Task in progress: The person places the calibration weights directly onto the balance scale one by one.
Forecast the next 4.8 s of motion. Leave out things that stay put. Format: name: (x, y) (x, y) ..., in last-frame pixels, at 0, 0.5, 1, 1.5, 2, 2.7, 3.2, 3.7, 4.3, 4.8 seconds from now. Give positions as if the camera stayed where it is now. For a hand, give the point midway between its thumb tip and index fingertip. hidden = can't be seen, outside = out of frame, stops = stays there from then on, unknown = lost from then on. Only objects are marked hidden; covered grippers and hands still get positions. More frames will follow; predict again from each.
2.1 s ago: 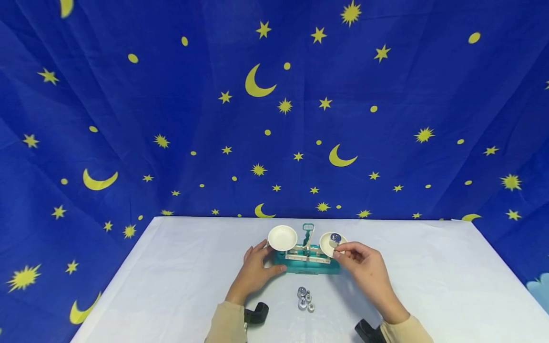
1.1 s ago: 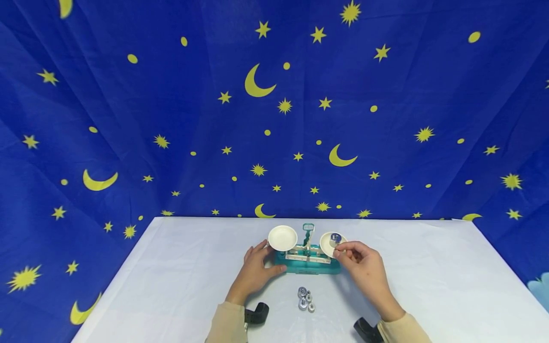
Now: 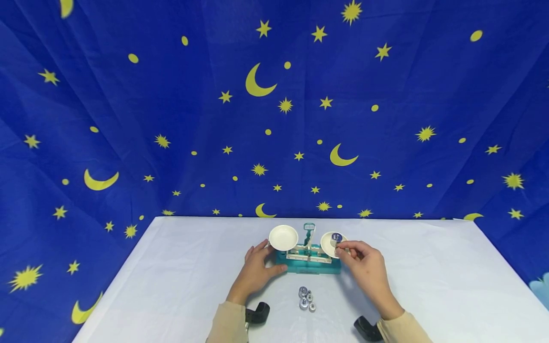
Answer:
right hand: (336, 250) (336, 249) (335, 255) (327, 264) (322, 272) (313, 285) (310, 292) (309, 301) (308, 307) (308, 307)

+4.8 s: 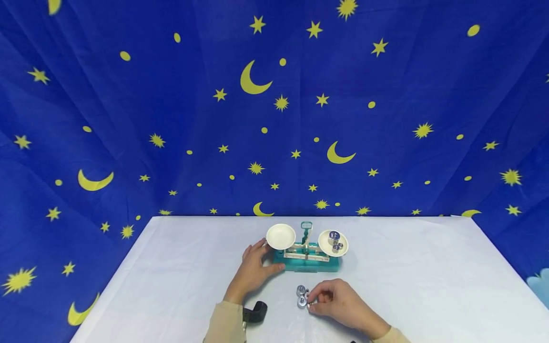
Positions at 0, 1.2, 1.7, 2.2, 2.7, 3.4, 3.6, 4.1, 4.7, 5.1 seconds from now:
small silver calibration weight: (310, 305) (310, 304) (310, 302) (313, 297) (315, 292) (317, 282) (318, 278) (322, 268) (325, 258) (327, 252)
right hand: (306, 306) (307, 305) (308, 302) (311, 298) (314, 292) (315, 283) (316, 278) (321, 269) (324, 259) (325, 253)

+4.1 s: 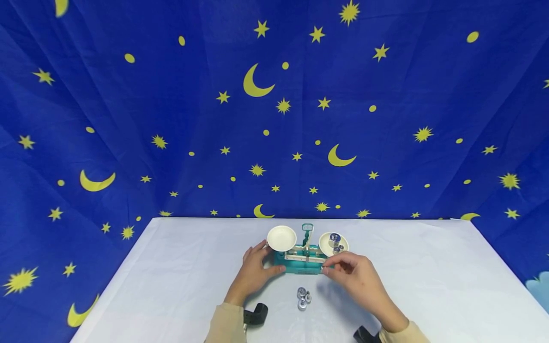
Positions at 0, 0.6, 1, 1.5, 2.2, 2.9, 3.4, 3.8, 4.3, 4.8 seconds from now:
small silver calibration weight: (323, 270) (326, 259) (328, 254) (328, 248) stops
right hand: (322, 270) (325, 260) (326, 255) (326, 250) (325, 248) (325, 248) (326, 246) (325, 247) (321, 253) (311, 269)

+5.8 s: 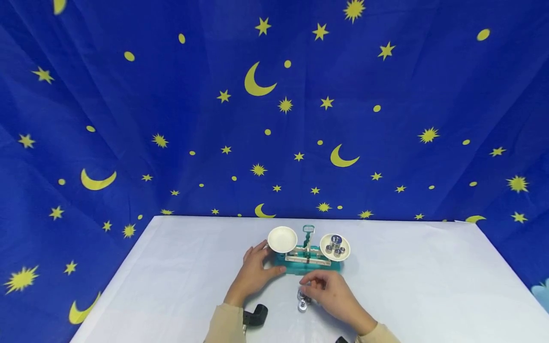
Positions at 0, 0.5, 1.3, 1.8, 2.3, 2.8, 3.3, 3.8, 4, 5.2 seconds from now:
medium silver calibration weight: (301, 293) (301, 293) (301, 294) (301, 294) (301, 294) (301, 294) (302, 292) (301, 290) (302, 287) (298, 272)
right hand: (297, 286) (297, 289) (298, 294) (297, 294) (298, 294) (297, 294) (299, 290) (298, 288) (299, 287) (295, 273)

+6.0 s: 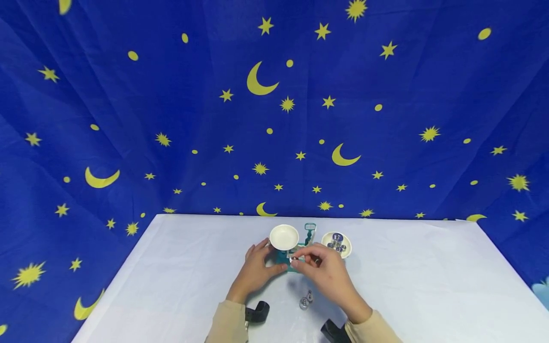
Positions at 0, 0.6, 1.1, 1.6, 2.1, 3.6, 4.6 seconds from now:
medium silver calibration weight: (293, 261) (288, 255) (285, 250) (283, 246) (279, 242) (277, 236) (277, 238)
right hand: (290, 262) (286, 256) (282, 252) (278, 247) (275, 242) stops

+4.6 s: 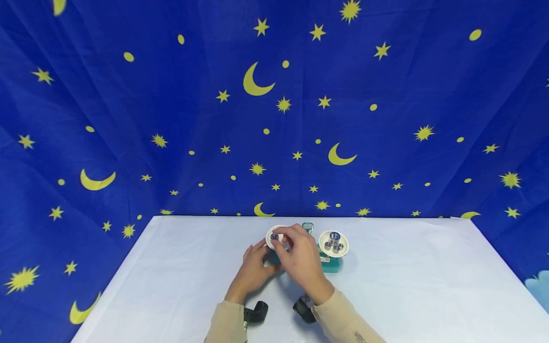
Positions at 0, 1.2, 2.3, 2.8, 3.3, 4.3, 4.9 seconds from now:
right hand: (271, 238) (290, 262) (295, 293) (297, 296) (297, 301) stops

